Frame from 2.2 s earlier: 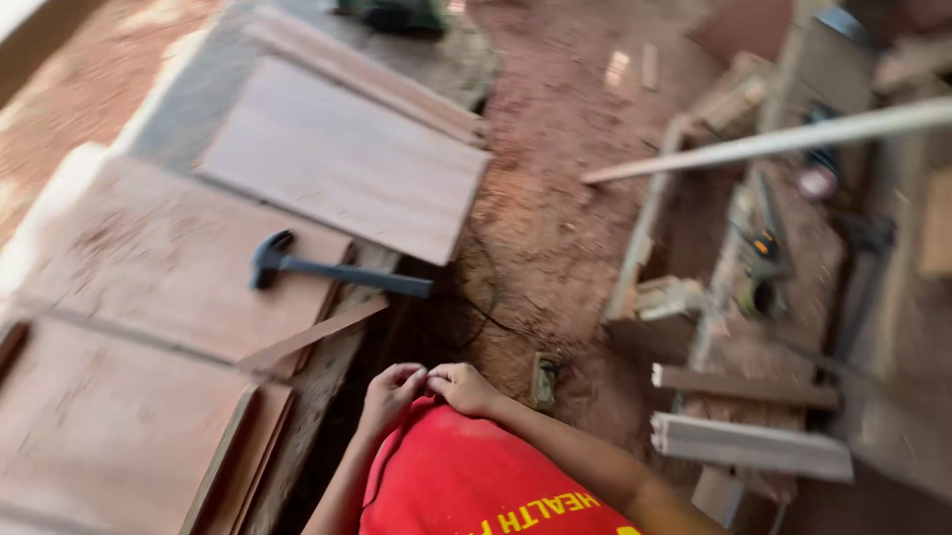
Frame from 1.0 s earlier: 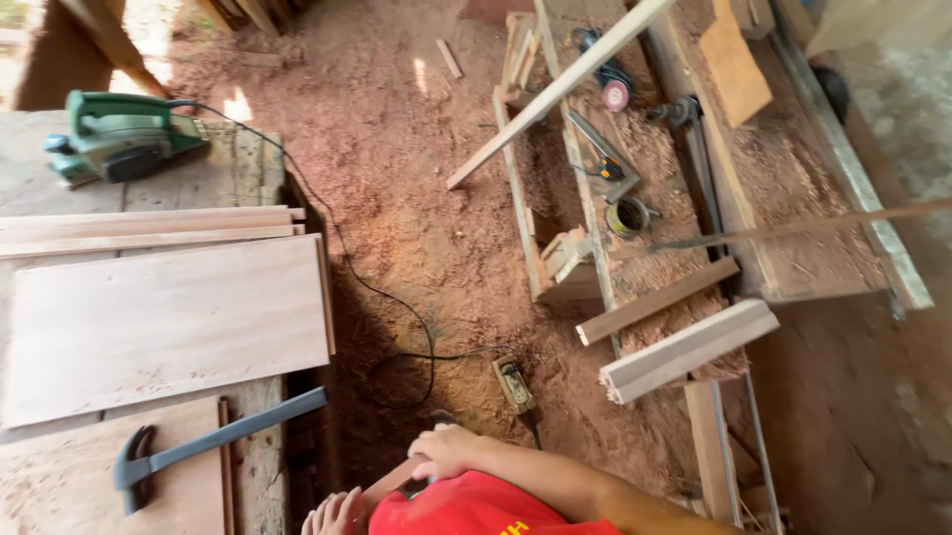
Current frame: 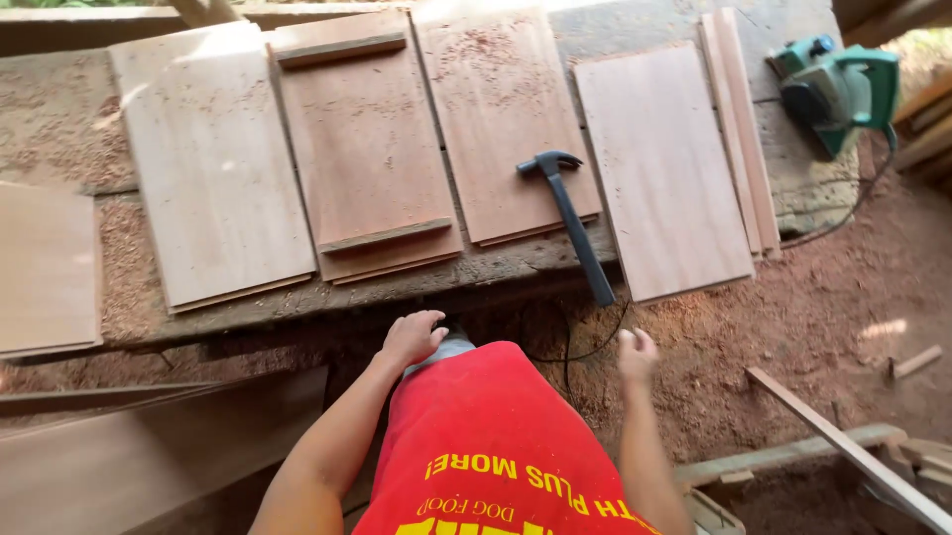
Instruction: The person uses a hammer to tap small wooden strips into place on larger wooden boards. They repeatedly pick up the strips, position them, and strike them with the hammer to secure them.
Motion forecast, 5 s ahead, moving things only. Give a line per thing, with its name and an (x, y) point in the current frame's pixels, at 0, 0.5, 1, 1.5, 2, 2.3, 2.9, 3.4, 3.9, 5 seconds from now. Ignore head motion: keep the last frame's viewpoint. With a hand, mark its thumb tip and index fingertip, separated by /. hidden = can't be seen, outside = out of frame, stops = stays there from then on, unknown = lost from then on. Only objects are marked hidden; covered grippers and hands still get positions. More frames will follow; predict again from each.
black claw hammer: (573, 221) (552, 220) (471, 119) (288, 29) (331, 70) outside (263, 17) outside outside outside
left hand: (446, 333)/(442, 316) (358, 249)/(357, 240) (336, 178)/(327, 163) (362, 154)/(337, 131) (362, 155)/(338, 133) (363, 160)/(338, 137) (362, 158)/(337, 136) (357, 157)/(333, 133) (357, 160)/(332, 135) (349, 154)/(324, 130)
right hand: (630, 331)/(639, 326) (579, 301)/(599, 289) (583, 158)/(595, 160) (417, 57)/(424, 83) (376, 73)/(389, 85) (369, 106)/(382, 113) (379, 100)/(389, 108) (363, 86)/(376, 95) (365, 84)/(373, 92) (355, 77)/(374, 86)

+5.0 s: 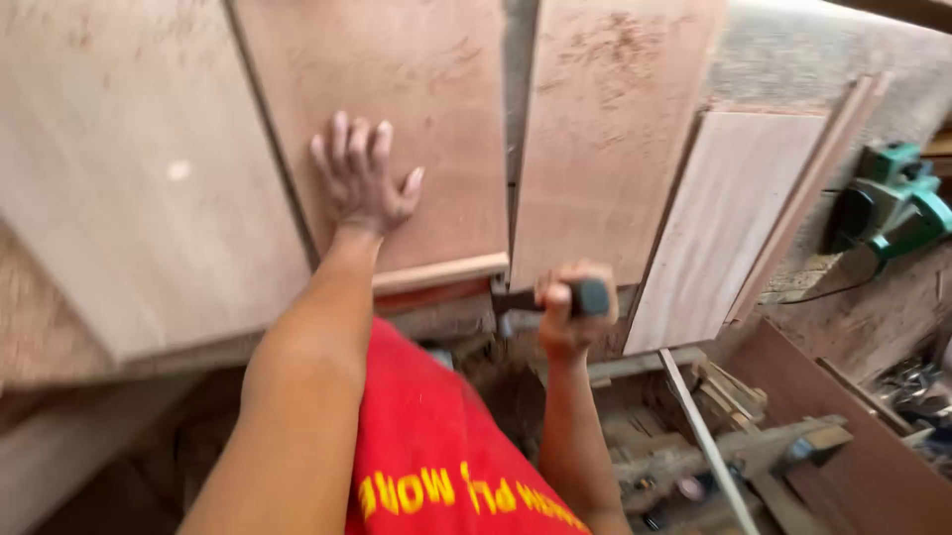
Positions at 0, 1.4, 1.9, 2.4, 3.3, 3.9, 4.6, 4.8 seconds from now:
black claw hammer: (535, 300) (526, 432) (595, 473) (639, 480) (626, 480) (586, 441) (568, 430) (581, 430)
thin wooden strip with nails: (431, 275) (459, 307) (465, 272) (477, 294) (465, 279) (464, 282) (459, 279) (459, 275)
left hand: (415, 197)/(381, 152) (418, 189)/(385, 142) (454, 339)/(462, 297) (483, 390)/(489, 370) (491, 392)/(486, 393) (508, 392)/(479, 387) (501, 389)/(479, 385) (500, 388)/(478, 386)
right hand: (560, 303)/(570, 293) (541, 496)/(542, 466) (642, 516)/(630, 480) (700, 499)/(678, 490) (642, 518)/(620, 472) (576, 450)/(580, 436) (565, 440)/(567, 429) (572, 445)/(571, 430)

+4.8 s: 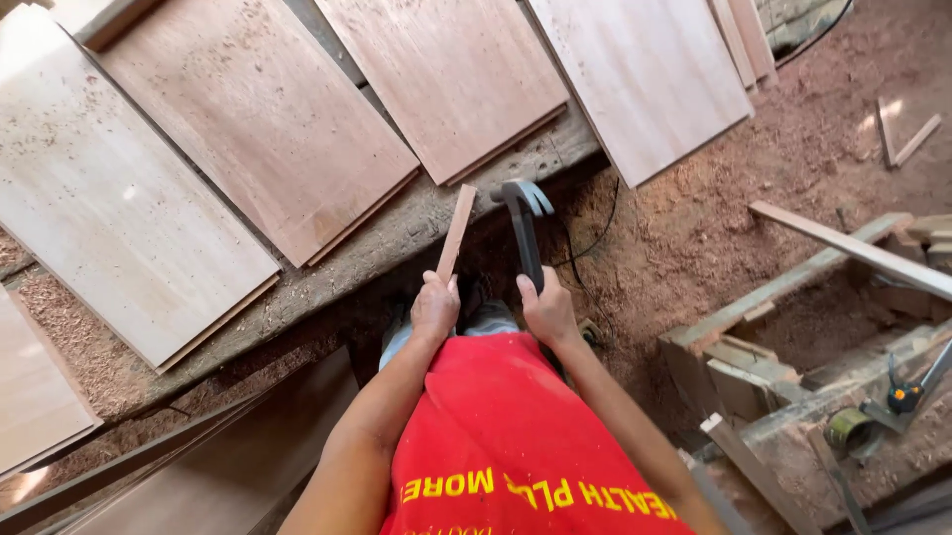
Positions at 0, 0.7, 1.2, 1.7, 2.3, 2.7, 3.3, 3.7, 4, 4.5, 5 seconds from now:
black claw hammer: (531, 263) (555, 285) (530, 283) (529, 281) (525, 273) (570, 290) (544, 264) (464, 200) (458, 182) (426, 167) (351, 154)
thin wooden strip with nails: (452, 242) (464, 257) (467, 257) (467, 257) (467, 255) (453, 256) (456, 244) (453, 242) (450, 246) (443, 240) (426, 173)
left hand: (455, 278)/(435, 287) (457, 279)/(458, 308) (462, 281)/(464, 311) (462, 281)/(463, 311) (461, 280)/(461, 311) (442, 294)/(430, 286) (446, 285)/(447, 285) (452, 286)/(445, 279) (450, 289)/(441, 281) (444, 286)/(437, 279) (441, 222)/(425, 203)
right hand: (521, 280)/(530, 274) (546, 301)/(551, 303) (523, 304)/(535, 291) (525, 294)/(534, 288) (521, 291)/(531, 288) (564, 307)/(565, 272) (548, 270)/(561, 242) (493, 109)/(491, 131) (487, 68)/(486, 99) (435, 78)/(442, 98) (439, 148)/(414, 121)

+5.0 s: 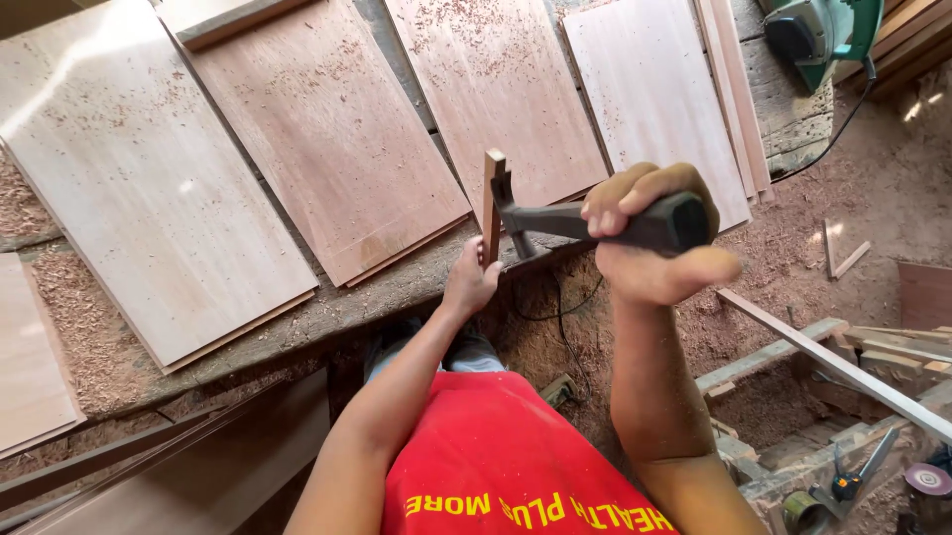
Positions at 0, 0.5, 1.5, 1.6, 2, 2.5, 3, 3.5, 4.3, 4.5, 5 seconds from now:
black claw hammer: (577, 221) (564, 225) (523, 192) (527, 226) (560, 227) (545, 251) (510, 250) (528, 281) (460, 243) (490, 238) (634, 241)
thin wooden strip with nails: (491, 215) (502, 218) (471, 180) (466, 202) (478, 198) (463, 207) (465, 211) (464, 217) (436, 227) (436, 230) (380, 207)
left hand: (498, 263)/(484, 243) (438, 150)/(430, 135) (463, 97)/(461, 103) (466, 97)/(464, 105) (484, 102)/(472, 129) (445, 117)/(453, 146) (456, 112)/(453, 131) (446, 131)/(444, 145) (393, 137)/(393, 158) (393, 123)/(395, 142) (303, 109)/(312, 130)
right hand: (699, 239)/(637, 203) (633, 226)/(606, 218) (544, 203)/(536, 210) (559, 235)/(550, 241) (635, 244)/(612, 248) (622, 285)/(598, 286) (520, 287)/(522, 293) (569, 344)/(567, 347) (448, 270)/(460, 271) (507, 246)/(519, 249) (720, 279)/(699, 289)

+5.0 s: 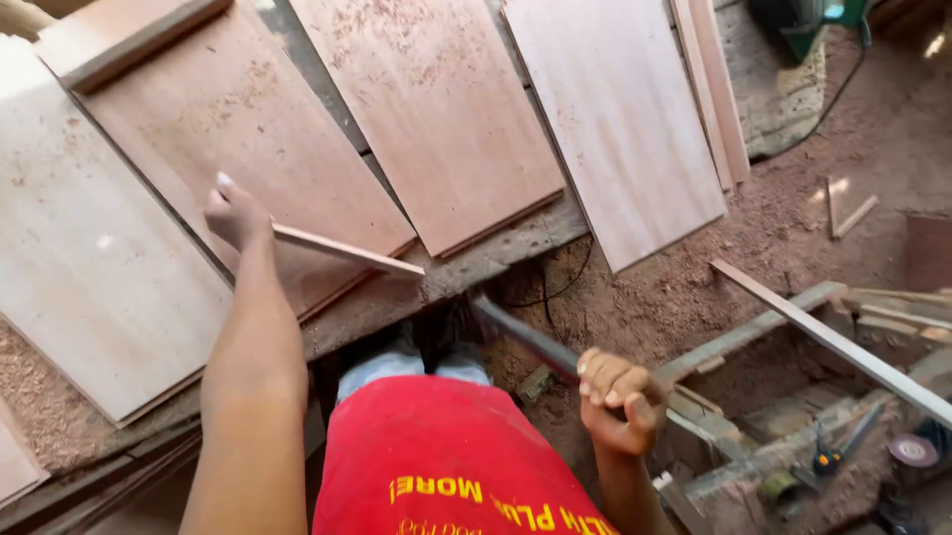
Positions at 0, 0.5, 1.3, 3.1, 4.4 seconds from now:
black claw hammer: (547, 349) (595, 422) (546, 258) (448, 239) (534, 289)
thin wooden strip with nails: (330, 247) (354, 266) (354, 266) (354, 266) (417, 279)
left hand: (222, 170)/(237, 187) (478, 307)/(505, 293) (431, 333)/(432, 319) (368, 278)/(371, 289) (407, 306)/(411, 289)
right hand: (634, 398)/(616, 402) (743, 519)/(698, 502) (651, 314)/(633, 324) (524, 398)/(520, 400) (520, 402)/(525, 388)

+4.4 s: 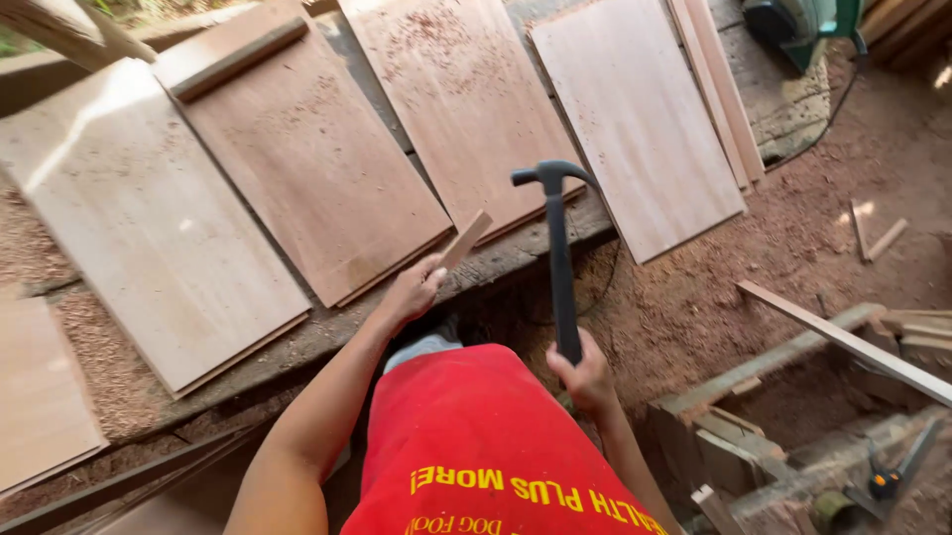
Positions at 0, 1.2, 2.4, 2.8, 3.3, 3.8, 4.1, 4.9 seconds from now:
black claw hammer: (561, 260) (548, 334) (581, 320) (577, 280) (588, 270) (586, 285) (578, 277) (551, 257)
thin wooden strip with nails: (455, 251) (509, 293) (506, 280) (468, 269) (488, 294) (506, 291) (508, 292) (500, 258)
left hand: (447, 270)/(449, 259) (506, 307)/(500, 332) (497, 303)/(491, 317) (472, 298)/(458, 284) (494, 316)/(487, 303) (509, 332)/(501, 310) (510, 330)/(504, 305) (499, 292)/(510, 276)
right hand: (551, 353)/(556, 342) (545, 345)/(553, 353) (571, 338)/(574, 343) (618, 293)/(577, 277) (589, 266)/(602, 262) (649, 261)/(632, 250) (619, 245)/(607, 235) (607, 225)/(583, 235)

